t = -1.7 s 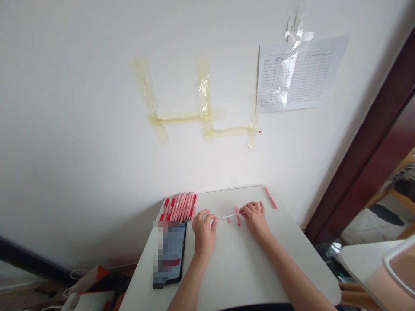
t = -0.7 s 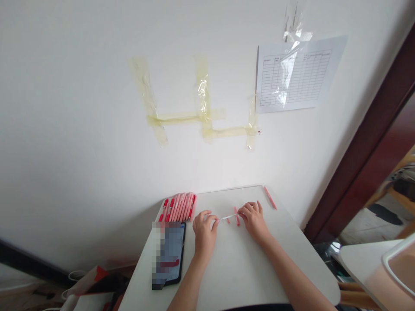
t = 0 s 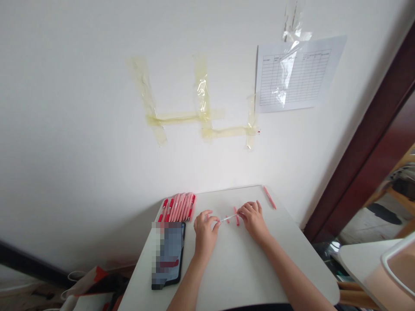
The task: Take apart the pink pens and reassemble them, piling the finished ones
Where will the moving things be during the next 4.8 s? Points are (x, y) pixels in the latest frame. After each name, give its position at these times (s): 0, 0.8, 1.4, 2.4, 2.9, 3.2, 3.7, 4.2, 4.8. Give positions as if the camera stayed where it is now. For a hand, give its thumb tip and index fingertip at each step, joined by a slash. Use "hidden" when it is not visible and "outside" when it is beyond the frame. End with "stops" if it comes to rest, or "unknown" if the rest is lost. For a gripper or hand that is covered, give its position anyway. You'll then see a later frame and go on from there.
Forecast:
white ink refill: (229, 218) (229, 218) (234, 210) (230, 214) (230, 215) (228, 216) stops
pink pen grip section: (218, 222) (218, 223) (208, 220) (215, 218) (216, 220) (218, 220) (221, 222) stops
left hand: (217, 222)/(219, 222) (219, 224)/(219, 221) (208, 221)/(206, 223) (211, 222)/(212, 219) (212, 223)/(213, 220) (213, 223)/(215, 220) (218, 224)/(219, 222) stops
right hand: (241, 213)/(237, 214) (241, 215)/(237, 216) (245, 211)/(241, 211) (242, 213)/(238, 213) (241, 213)/(237, 214) (240, 214)/(236, 214) (237, 216)/(232, 216) (235, 219)/(230, 221) (235, 218)/(230, 219)

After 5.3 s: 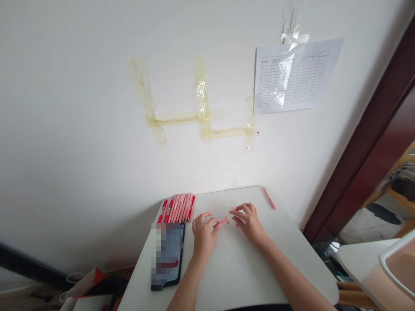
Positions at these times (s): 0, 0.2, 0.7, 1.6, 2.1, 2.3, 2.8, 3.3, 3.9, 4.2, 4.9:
white ink refill: (228, 218) (227, 216) (209, 214) (210, 210) stops
pink pen grip section: (221, 222) (220, 222) (207, 223) hidden hidden hidden hidden hidden hidden hidden hidden
left hand: (218, 225)/(220, 223) (216, 224)/(218, 222) (206, 222)/(207, 224) (219, 225)/(224, 218) (219, 225)/(222, 224) stops
right hand: (235, 217)/(229, 212) (237, 214)/(231, 206) (243, 214)/(236, 209) (227, 221)/(228, 220) (228, 219)/(229, 222) (229, 219)/(231, 221) (232, 220)/(230, 219) (231, 221)/(229, 220) stops

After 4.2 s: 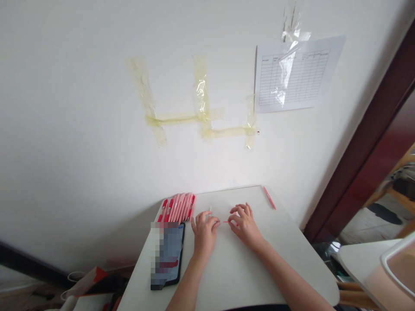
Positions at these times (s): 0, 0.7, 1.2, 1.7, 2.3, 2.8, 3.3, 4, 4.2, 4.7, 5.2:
small pink click button: (226, 221) (225, 223) (226, 222) (226, 224) (225, 224) (225, 224) (223, 222) (227, 225) (227, 224) (231, 223) (241, 210)
left hand: (216, 223)/(219, 223) (219, 224)/(221, 223) (219, 224)/(221, 223) (219, 224)/(222, 224) (220, 224)/(222, 224) (220, 224)/(222, 224) (219, 222)/(221, 222) (222, 224)/(224, 225) (222, 225)/(224, 225) (226, 223)/(227, 222) (229, 216)/(236, 210)
right hand: (231, 221)/(229, 222) (229, 223)/(227, 221) (230, 222)/(229, 221) (229, 223)/(227, 223) (229, 224)/(227, 223) (228, 224)/(227, 222) (241, 214)/(235, 212) (230, 225)/(228, 225) (230, 225)/(228, 225) (232, 223)/(231, 225) (244, 211)/(244, 212)

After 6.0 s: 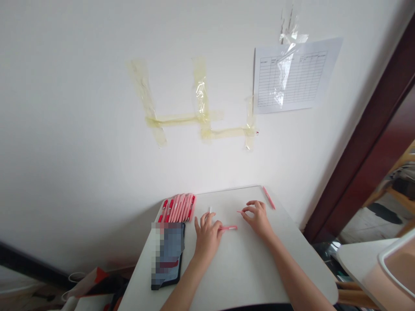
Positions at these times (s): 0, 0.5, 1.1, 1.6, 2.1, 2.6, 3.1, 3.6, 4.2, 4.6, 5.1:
pink pen barrel with clip: (228, 228) (226, 228) (222, 222) (223, 224) (225, 226) (226, 227) (225, 223) (217, 217) (218, 219) (217, 217) (221, 226)
small pink click button: (240, 212) (238, 215) (235, 216) (232, 218) (232, 217) (231, 217) hidden hidden hidden hidden hidden
left hand: (221, 230)/(222, 229) (218, 230)/(220, 229) (215, 225)/(216, 225) (217, 227)/(218, 226) (219, 230)/(221, 230) (222, 233)/(223, 232) (219, 229)/(222, 228) (215, 223)/(216, 222) (214, 226)/(217, 224) (212, 224)/(215, 222) (214, 228)/(216, 226)
right hand: (243, 212)/(242, 214) (241, 214)/(240, 215) (238, 216)/(237, 217) (235, 220)/(232, 219) (235, 218)/(231, 216) (235, 218)/(229, 216) (234, 218)/(230, 216) (234, 219)/(229, 219) (236, 217)/(230, 216) (237, 217)/(231, 211) (237, 217)/(231, 210)

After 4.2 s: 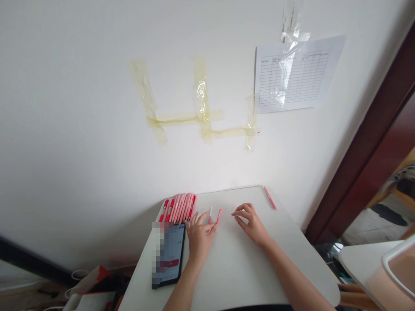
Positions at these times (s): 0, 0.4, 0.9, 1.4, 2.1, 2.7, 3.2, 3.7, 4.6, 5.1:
white ink refill: (211, 212) (211, 212) (211, 212) (211, 212) hidden hidden (224, 211) (228, 210) (227, 214) (227, 215)
pink pen grip section: hidden hidden hidden (210, 222) (211, 226) (221, 226) (231, 220) (235, 219) (237, 215) (237, 215)
pink pen barrel with clip: (219, 219) (217, 217) (221, 226) (215, 218) (204, 214) (206, 215) (207, 214) (209, 217) (211, 218) (212, 220)
left hand: (215, 225)/(218, 224) (213, 224)/(216, 222) (214, 228)/(217, 226) (211, 221)/(213, 219) (199, 218)/(200, 217) (201, 218)/(202, 217) (202, 218)/(202, 217) (203, 220)/(204, 218) (204, 223)/(205, 220) (205, 224)/(207, 220)
right hand: (236, 217)/(231, 216) (237, 217)/(231, 211) (238, 217)/(232, 210) (238, 217)/(231, 211) (210, 227)/(209, 224) (221, 225)/(222, 221) (233, 220)/(228, 220) (236, 219)/(236, 217) (243, 215)/(240, 214) (243, 214)/(240, 214)

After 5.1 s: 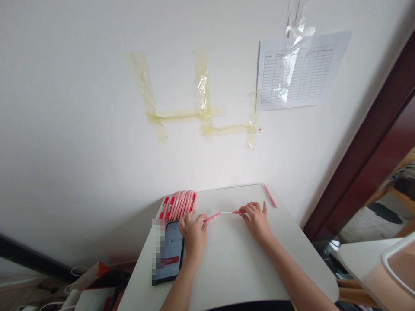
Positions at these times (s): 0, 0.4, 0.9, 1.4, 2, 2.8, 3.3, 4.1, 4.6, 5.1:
pink pen grip section: (237, 213) (238, 212) (235, 215) (232, 217) stops
pink pen barrel with clip: (212, 217) (213, 217) (216, 218) (219, 219) stops
right hand: (243, 212)/(240, 212) (244, 212)/(241, 211) (241, 214)/(237, 214) (238, 216)/(235, 216) (238, 216)/(235, 217) (235, 221)/(233, 217) (236, 218)/(235, 220) (235, 218)/(235, 215) (236, 216)/(237, 219) (237, 217)/(237, 220)

